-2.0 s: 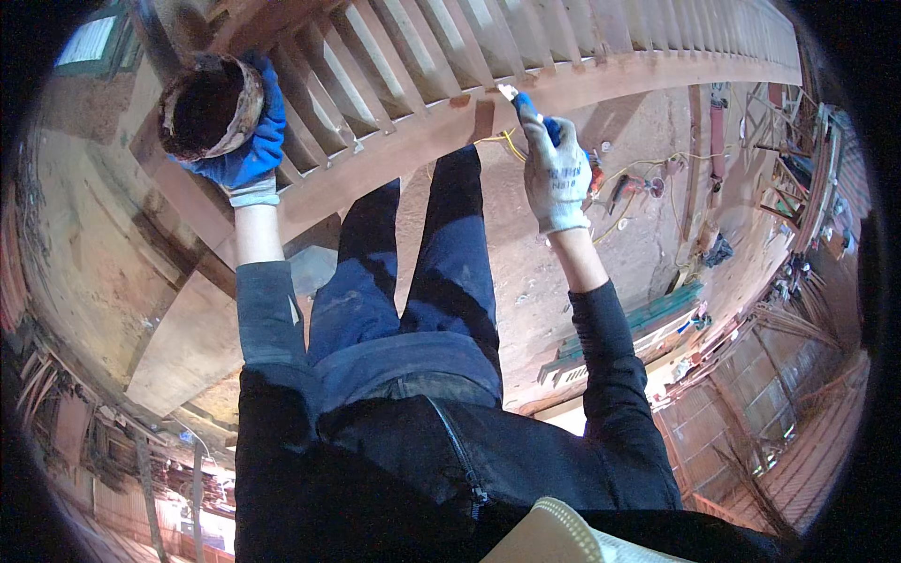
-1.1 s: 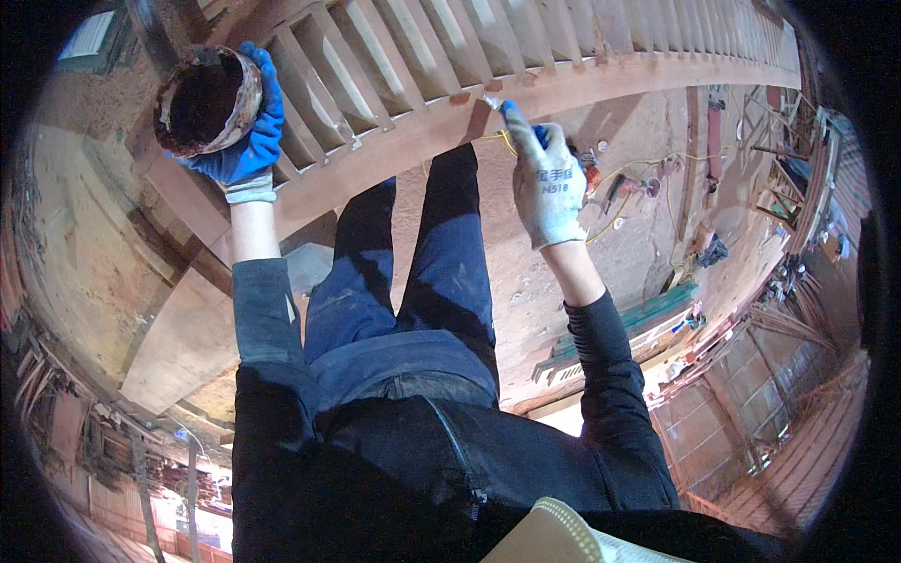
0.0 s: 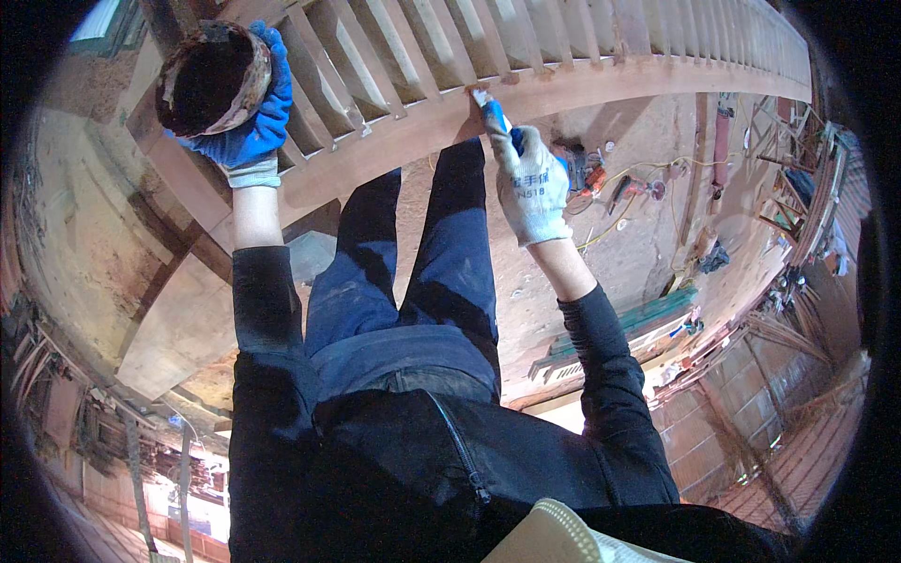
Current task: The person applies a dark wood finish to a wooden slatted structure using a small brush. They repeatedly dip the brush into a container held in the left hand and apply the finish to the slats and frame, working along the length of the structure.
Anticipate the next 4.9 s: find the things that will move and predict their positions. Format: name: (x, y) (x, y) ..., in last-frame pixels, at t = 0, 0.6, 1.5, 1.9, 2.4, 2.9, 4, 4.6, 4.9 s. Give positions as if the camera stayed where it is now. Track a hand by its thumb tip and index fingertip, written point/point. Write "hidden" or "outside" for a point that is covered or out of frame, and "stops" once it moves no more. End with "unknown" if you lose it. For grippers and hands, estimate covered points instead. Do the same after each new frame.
round tub of dark brown wood filler: (213, 79) (216, 81) (293, 67) (284, 68) (292, 63) (291, 60) (292, 86) (305, 71) (306, 70)
narrow metal putty knife: (481, 99) (492, 114) (267, 62) (264, 62) (261, 62) (279, 99) outside stops
left hand: (164, 124)/(218, 40) (171, 125)/(227, 40) (202, 109)/(265, 40) (206, 108)/(259, 39) (209, 99)/(260, 37) (209, 109)/(261, 45) (223, 92)/(278, 45) (238, 87)/(291, 45) (221, 91)/(281, 41)
right hand: (510, 151)/(491, 116) (521, 165)/(506, 126) (295, 65)/(287, 46) (276, 58)/(278, 50) (290, 41)/(297, 29) (309, 62)/(311, 75) (437, 15)/outside (425, 6)/outside outside

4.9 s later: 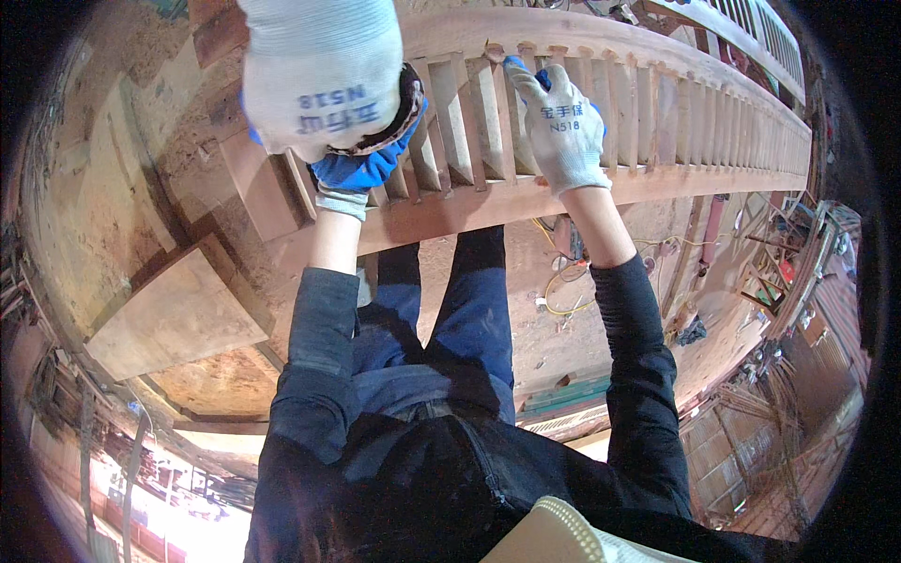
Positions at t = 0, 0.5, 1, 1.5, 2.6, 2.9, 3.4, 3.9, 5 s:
round tub of dark brown wood filler: (396, 115) (353, 97) (343, 93) (352, 94) (349, 95) (349, 94) (350, 93) (350, 92) (340, 89)
narrow metal putty knife: (498, 58) (511, 48) (488, 61) (495, 67) (509, 47) (510, 48) (512, 48) hidden (510, 187)
left hand: (309, 106)/(379, 78) (277, 113)/(373, 66) (276, 113)/(364, 60) (283, 110)/(364, 59) (281, 112)/(362, 59) (280, 111)/(360, 58) (282, 108)/(358, 58) (273, 114)/(375, 61) (277, 105)/(365, 55)
right hand: (536, 93)/(517, 64) (538, 83)/(525, 54) (506, 114)/(497, 74) (519, 112)/(507, 70) (549, 85)/(520, 55) (546, 93)/(519, 56) (549, 91)/(524, 51) (562, 200)/(549, 158) (535, 230)/(518, 196)

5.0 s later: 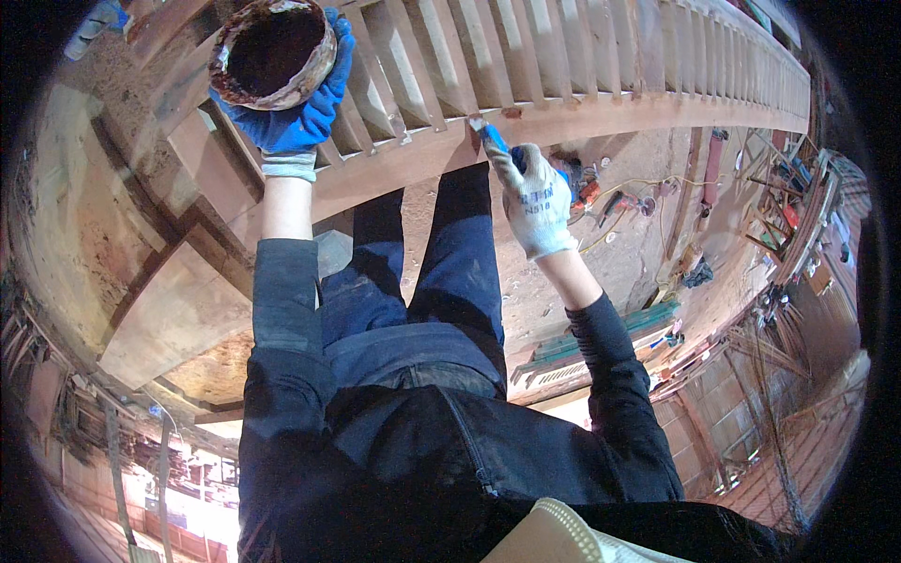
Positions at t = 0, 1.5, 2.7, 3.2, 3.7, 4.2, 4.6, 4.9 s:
round tub of dark brown wood filler: (273, 53) (272, 55) (276, 55) (280, 54) (278, 54) (281, 52) (285, 50) (304, 50)
narrow metal putty knife: (479, 125) (482, 118) (452, 141) (452, 139) (443, 131) (455, 131) (471, 144) (468, 106)
left hand: (212, 85)/(294, 15) (200, 96)/(288, 10) (205, 99)/(286, 14) (207, 94)/(283, 15) (209, 89)/(277, 17) (219, 74)/(286, 13) (212, 82)/(304, 6) (230, 80)/(312, 17)
right hand: (513, 170)/(489, 134) (516, 170)/(492, 127) (480, 186)/(465, 156) (484, 180)/(463, 150) (483, 177)/(450, 139) (492, 179)/(461, 139) (497, 173)/(477, 142) (504, 131)/(475, 105)

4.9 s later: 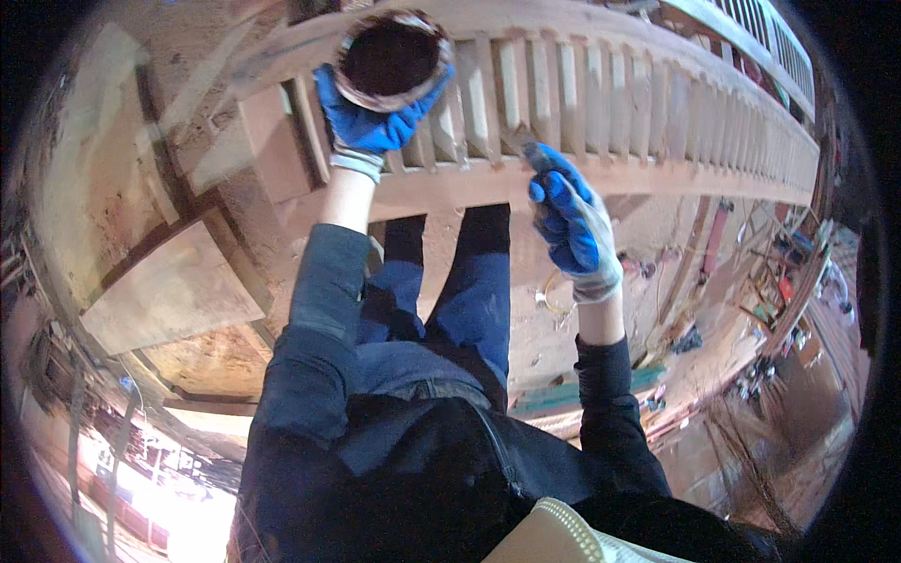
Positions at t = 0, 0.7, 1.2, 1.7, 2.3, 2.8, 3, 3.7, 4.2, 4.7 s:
round tub of dark brown wood filler: (391, 61) (409, 71) (420, 67) (410, 70) (398, 72) (398, 71) (397, 72) (395, 70) (294, 103) (248, 125)
narrow metal putty knife: (531, 148) (477, 94) (428, 55) (482, 88) (488, 37) (485, 39) (490, 40) (487, 36) (532, 80) (455, 46)
left hand: (317, 66)/(405, 33) (323, 71)/(399, 38) (331, 69)/(413, 44) (321, 79)/(393, 44) (317, 76)/(400, 49) (322, 76)/(400, 53) (313, 80)/(405, 51) (316, 75)/(393, 47) (271, 94)/(315, 55) (213, 140)/(255, 85)
right hand: (558, 175)/(534, 148) (434, 61)/(434, 47) (461, 55)/(465, 45) (515, 97)/(496, 98) (519, 78)/(504, 47) (516, 90)/(500, 50) (519, 88)/(500, 51) (526, 85)/(506, 45) (552, 117)/(546, 84) (487, 93)/(462, 53)

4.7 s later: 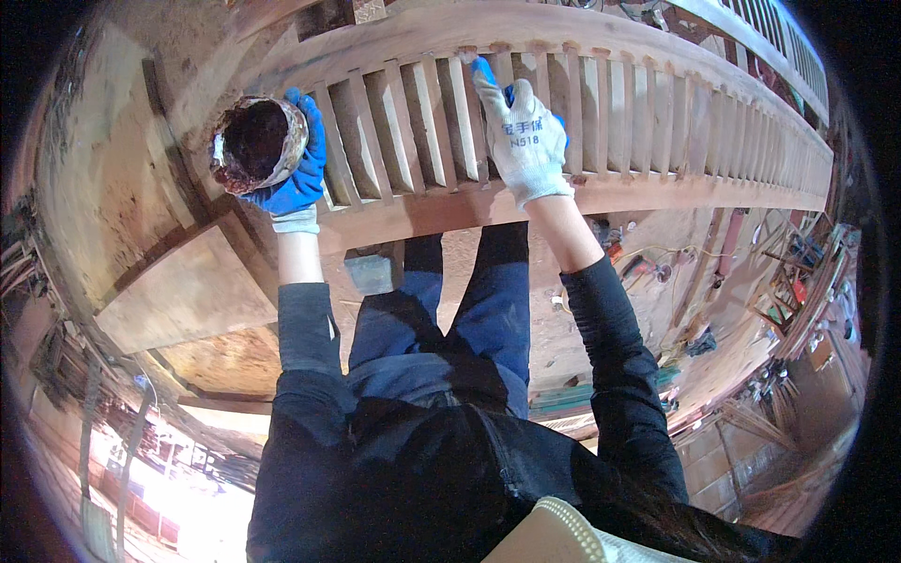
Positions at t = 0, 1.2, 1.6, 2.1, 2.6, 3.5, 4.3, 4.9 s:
round tub of dark brown wood filler: (259, 144) (273, 140) (273, 140) (274, 138) (274, 137) (272, 131) (298, 130) (306, 123)
narrow metal putty knife: (470, 59) (471, 46) (467, 47) (468, 58) (475, 43) (499, 199) hidden hidden
left hand: (224, 161)/(265, 102) (238, 144)/(284, 97) (236, 146)/(283, 97) unknown
right hand: (504, 108)/(477, 67) (514, 95)/(487, 51) (511, 101)/(484, 58) (509, 107)/(483, 65) (518, 91)/(489, 49) (519, 240)/(508, 203) (292, 129)/(293, 114) (309, 127)/(312, 108)

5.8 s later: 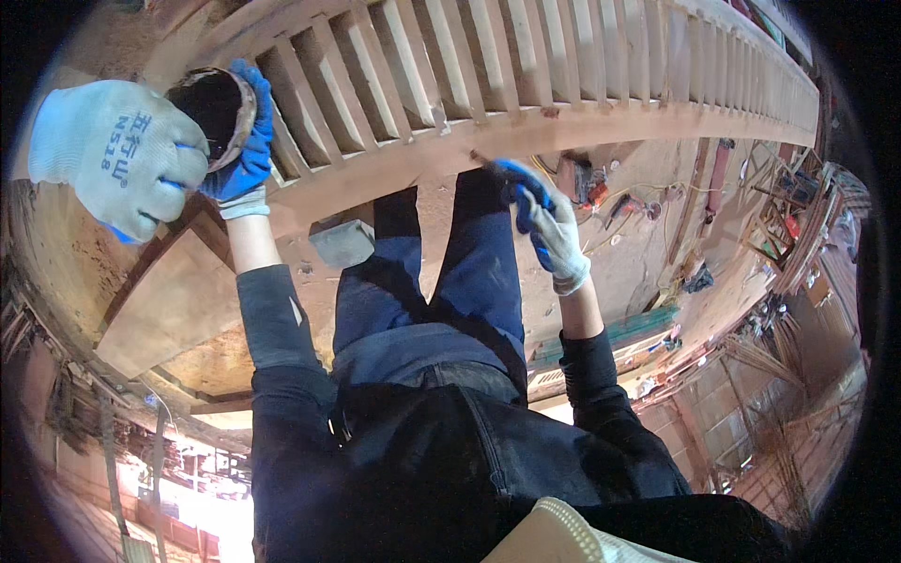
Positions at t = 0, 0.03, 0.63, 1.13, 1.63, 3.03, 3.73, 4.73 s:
narrow metal putty knife: (483, 160) (492, 157) (501, 131) (491, 120) (485, 123) (458, 151) (444, 157) (422, 149)
left hand: (178, 138)/(219, 76) (175, 138)/(215, 76) (168, 140)/(208, 75) (169, 137)/(212, 71) (168, 148)/(214, 72) stops
right hand: (511, 192)/(494, 173) (518, 190)/(503, 169) (523, 166)/(520, 132) (518, 169)/(505, 135) (524, 170)/(499, 134) (495, 194)/(470, 156) (484, 193)/(455, 155) (463, 188)/(434, 154)

